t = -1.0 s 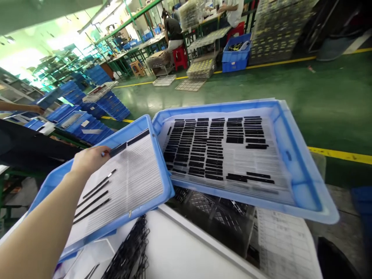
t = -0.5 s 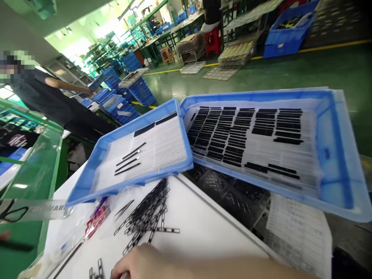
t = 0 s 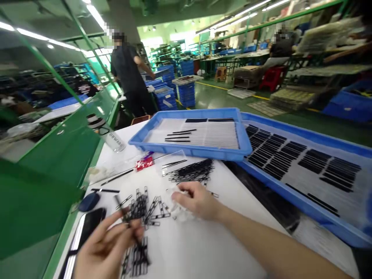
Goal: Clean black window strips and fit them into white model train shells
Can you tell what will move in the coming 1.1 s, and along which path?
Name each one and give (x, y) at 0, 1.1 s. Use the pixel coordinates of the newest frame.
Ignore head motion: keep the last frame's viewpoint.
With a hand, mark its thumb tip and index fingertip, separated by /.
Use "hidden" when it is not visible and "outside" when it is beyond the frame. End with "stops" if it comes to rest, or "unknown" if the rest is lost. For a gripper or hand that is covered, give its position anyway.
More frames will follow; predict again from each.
white wiping cloth: (181, 205) (170, 220)
right hand: (172, 197)/(182, 204) (170, 231)/(164, 211)

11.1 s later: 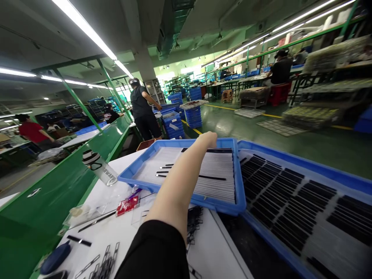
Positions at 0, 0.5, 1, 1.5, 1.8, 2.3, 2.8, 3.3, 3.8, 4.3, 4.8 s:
black window strip: (220, 150) (221, 151) (210, 135) outside outside outside outside outside outside outside outside
left hand: (219, 150)/(217, 146) (217, 151)/(215, 147) (203, 148)/(203, 142) outside/(94, 273) outside outside outside outside outside outside outside

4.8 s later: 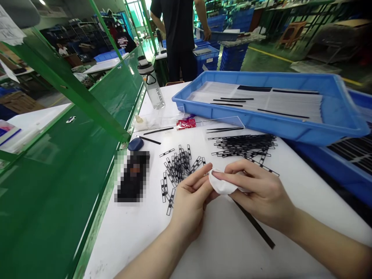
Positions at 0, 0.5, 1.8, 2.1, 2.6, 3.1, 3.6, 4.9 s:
white wiping cloth: (223, 184) (223, 187) (224, 185) (224, 185) (221, 186) (221, 186) (222, 187) (243, 184)
black window strip: (246, 214) (233, 202) (208, 173) (204, 173) (198, 171) (193, 170) (185, 168) (219, 200)
left hand: (217, 175)/(213, 166) (204, 171)/(199, 165) (209, 173)/(202, 168) (205, 170)/(197, 164) (189, 162)/(182, 155) (177, 157)/(169, 151) (159, 154)/(154, 147) (199, 167)/(187, 157)
right hand: (224, 184)/(211, 174) (215, 205)/(209, 176) (227, 192)/(216, 177) (229, 191)/(215, 178) (228, 193)/(213, 180) (227, 191)/(214, 183) (228, 193)/(218, 186) (230, 163)/(229, 171)

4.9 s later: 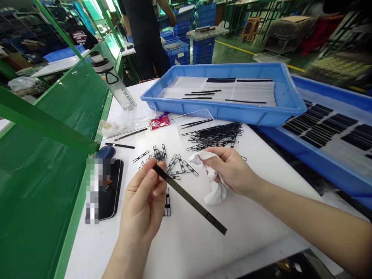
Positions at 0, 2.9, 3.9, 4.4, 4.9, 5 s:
black window strip: (189, 199) (246, 94) stops
black window strip: (255, 80) (286, 55) (307, 37) (257, 105) (199, 184) (200, 186)
left hand: (160, 172)/(152, 161) (267, 57)/(262, 56) (276, 47)/(267, 51) unknown

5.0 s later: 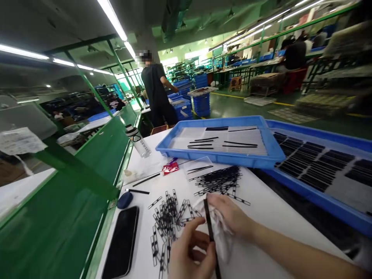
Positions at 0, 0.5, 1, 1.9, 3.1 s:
white wiping cloth: (216, 225) (213, 232) (218, 228) (217, 225) (209, 225)
black window strip: (212, 236) (211, 257) (214, 256) (208, 256) (215, 254)
left hand: (217, 242)/(204, 220) (209, 231)/(199, 213) (217, 244)/(194, 204) (197, 221)/(190, 205) (195, 220)/(187, 208)
right hand: (203, 195)/(208, 214) (201, 216)/(209, 229) (203, 209)/(206, 217) (208, 216)/(203, 212) (202, 247)/(189, 215)

